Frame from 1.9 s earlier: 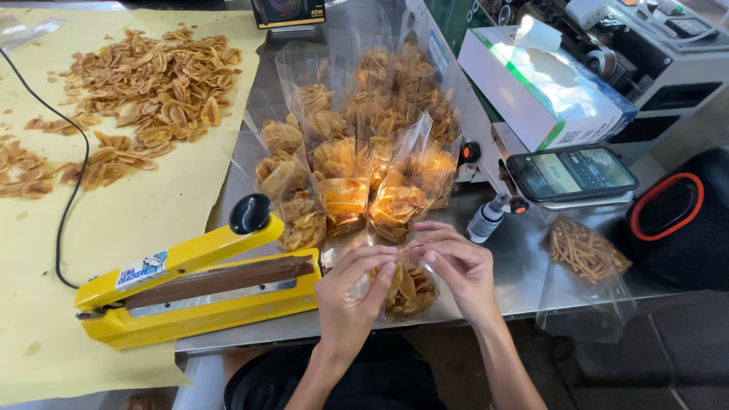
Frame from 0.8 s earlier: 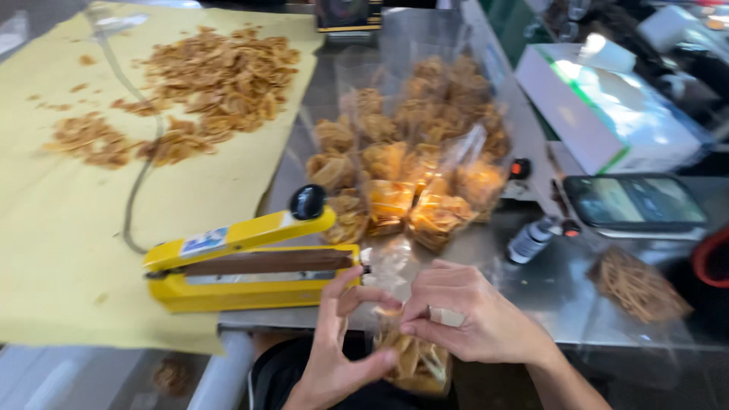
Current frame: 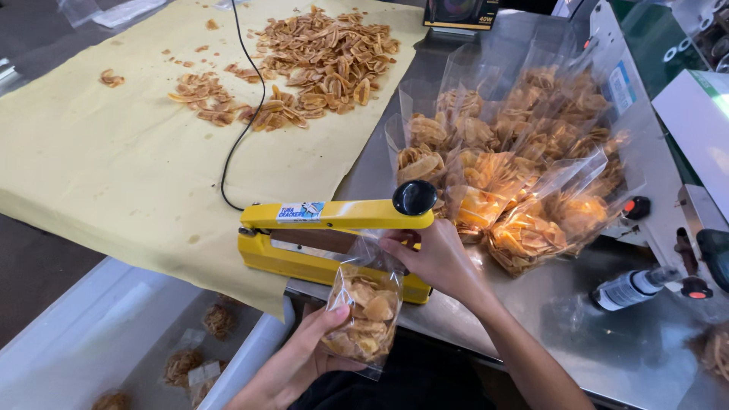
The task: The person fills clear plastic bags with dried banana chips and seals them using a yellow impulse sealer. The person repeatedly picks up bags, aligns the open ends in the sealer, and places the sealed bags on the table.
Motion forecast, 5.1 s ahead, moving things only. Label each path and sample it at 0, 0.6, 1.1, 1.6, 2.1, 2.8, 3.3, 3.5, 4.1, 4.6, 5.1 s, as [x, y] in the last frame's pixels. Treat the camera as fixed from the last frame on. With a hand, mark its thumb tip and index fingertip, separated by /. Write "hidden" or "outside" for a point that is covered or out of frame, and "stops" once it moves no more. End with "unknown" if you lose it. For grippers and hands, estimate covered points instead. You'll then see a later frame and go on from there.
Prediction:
clear bag of banana chips: [363, 314] [360, 322] [357, 323] [357, 323] [351, 327] [352, 327] [356, 333] stops
yellow impulse sealer: [333, 241] [333, 241] [333, 241] [333, 241] [333, 241] [334, 264] stops
left hand: [341, 305]/[364, 308] [339, 314]/[350, 307] [337, 309]/[345, 318] [336, 308]/[347, 319] [333, 314]/[344, 318] [335, 317]/[351, 320] [332, 328]/[345, 320] [331, 328]/[346, 322] [333, 326]/[347, 322] [318, 315]/[365, 311] [320, 313]/[370, 315]
right hand: [385, 244]/[388, 234] [387, 253]/[391, 242] [383, 256]/[389, 245] [379, 272]/[358, 261] [391, 280]/[366, 268] [331, 255]/[329, 242] [344, 265]/[344, 235] [345, 267]/[344, 233] [344, 271]/[343, 234] [338, 257]/[336, 235] [335, 243]/[331, 227]

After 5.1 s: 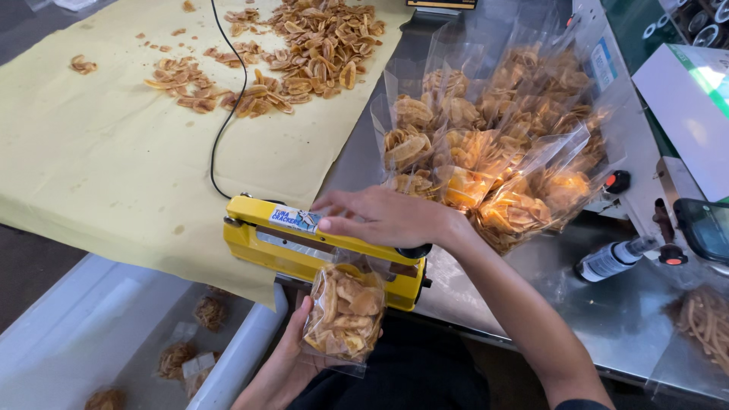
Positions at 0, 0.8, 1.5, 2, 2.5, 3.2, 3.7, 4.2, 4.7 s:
clear bag of banana chips: [345, 312] [344, 310] [346, 308] [346, 312] [345, 303] [348, 307] [346, 309] [363, 337] [377, 348]
left hand: [308, 294]/[359, 293] [305, 297]/[350, 298] [306, 296]/[351, 297] [307, 295]/[321, 280] [309, 291]/[345, 279] [310, 296]/[348, 291] [309, 298]/[349, 293] [320, 350]/[362, 302] [376, 373]/[335, 297]
right hand: [319, 221]/[315, 207] [326, 238]/[315, 209] [328, 238]/[317, 208] [324, 225]/[315, 205] [324, 227]/[323, 206] [368, 183]/[345, 193] [358, 248]/[372, 247] [431, 293]/[426, 269] [407, 339]/[395, 300]

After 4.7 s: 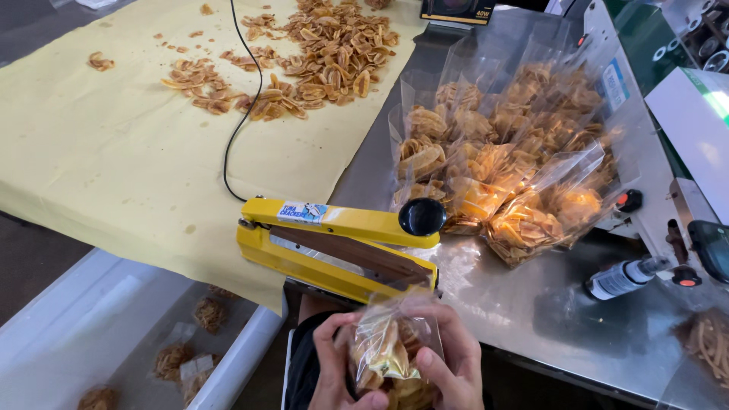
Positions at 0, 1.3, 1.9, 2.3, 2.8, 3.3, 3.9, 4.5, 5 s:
clear bag of banana chips: [394, 362] [226, 359] [205, 347] [191, 339] stops
clear bag of banana chips: [420, 196] [420, 196] [425, 194] [479, 230] [527, 296] [534, 310] [512, 320] [505, 296] [510, 344]
left hand: [390, 388]/[348, 307] [191, 344]/[193, 342] unknown
right hand: [423, 354]/[409, 313] [429, 340]/[420, 319] [443, 188]/[448, 183] [552, 179]/[562, 172] [565, 311]/[588, 294] [560, 338]/[588, 311] [587, 333]/[572, 309] [545, 287]/[539, 280] [571, 346]/[558, 332]

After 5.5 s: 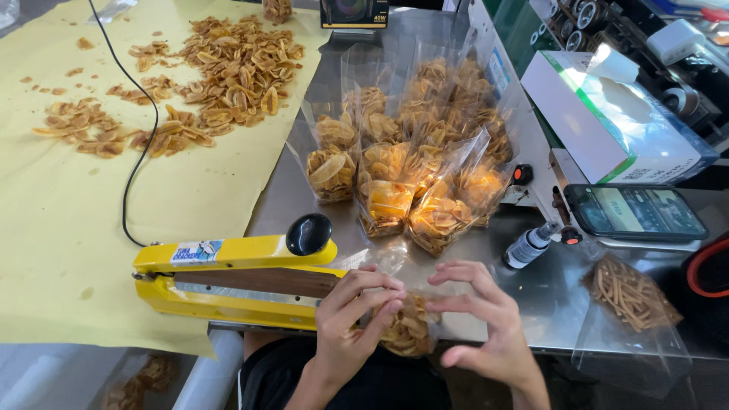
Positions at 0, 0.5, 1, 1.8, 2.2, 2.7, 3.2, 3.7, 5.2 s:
clear bag of banana chips: [404, 325] [416, 312] [415, 310] [410, 340] [327, 364] [287, 320] [283, 318] [285, 326] [290, 323]
yellow impulse sealer: [243, 278] [243, 278] [243, 278] [243, 278] [243, 278] [243, 278] [243, 278] [251, 272] [256, 269]
left hand: [399, 302]/[400, 293] [410, 304]/[407, 294] [410, 297]/[402, 289] [405, 324]/[399, 311] [293, 399]/[322, 319] [247, 305]/[287, 315] [249, 300]/[288, 310] [252, 304]/[288, 315] [259, 315]/[291, 316]
right hand: [438, 342]/[437, 309] [438, 307]/[439, 297] [436, 298]/[450, 293] [412, 326]/[412, 304] [327, 300]/[331, 291] [295, 258]/[290, 249] [260, 192]/[253, 192] [246, 268]/[241, 238] [255, 269]/[248, 230]

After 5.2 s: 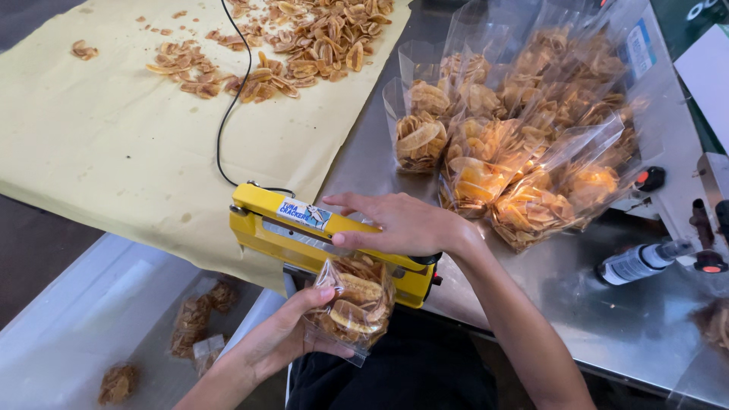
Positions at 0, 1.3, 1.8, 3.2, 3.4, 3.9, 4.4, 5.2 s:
left hand: [327, 288]/[354, 293] [326, 281]/[353, 290] [297, 346]/[292, 286] [324, 334]/[334, 299] [325, 332]/[336, 298] stops
right hand: [336, 243]/[328, 200] [338, 232]/[335, 194] [337, 237]/[333, 198] [329, 220]/[324, 195] [333, 226]/[332, 206] [327, 230]/[325, 212] [325, 221]/[321, 203] [362, 241]/[362, 215]

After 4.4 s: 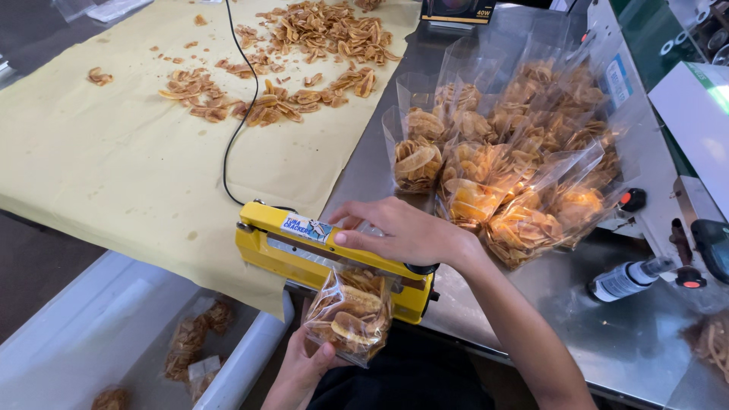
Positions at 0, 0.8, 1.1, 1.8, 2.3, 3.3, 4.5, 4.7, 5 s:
clear bag of banana chips: [351, 314] [351, 315] [352, 320] [395, 359] [386, 362] [384, 381] hidden hidden [174, 367]
clear bag of banana chips: [417, 163] [417, 163] [417, 163] [417, 163] [417, 163] [417, 163] [411, 165] [401, 126] [524, 140]
left hand: [328, 345]/[339, 314] [330, 345]/[341, 310] [334, 356]/[338, 301] [376, 399]/[357, 321] [381, 405]/[360, 318] [371, 407]/[359, 331] [249, 352]/[233, 330] unknown
right hand: [334, 237]/[328, 220] [367, 257]/[366, 232] [402, 250]/[395, 224] [430, 310]/[428, 312] [403, 340]/[393, 302] [366, 360]/[376, 299] [413, 132]/[414, 128] [437, 65]/[442, 60] [589, 79]/[591, 69]

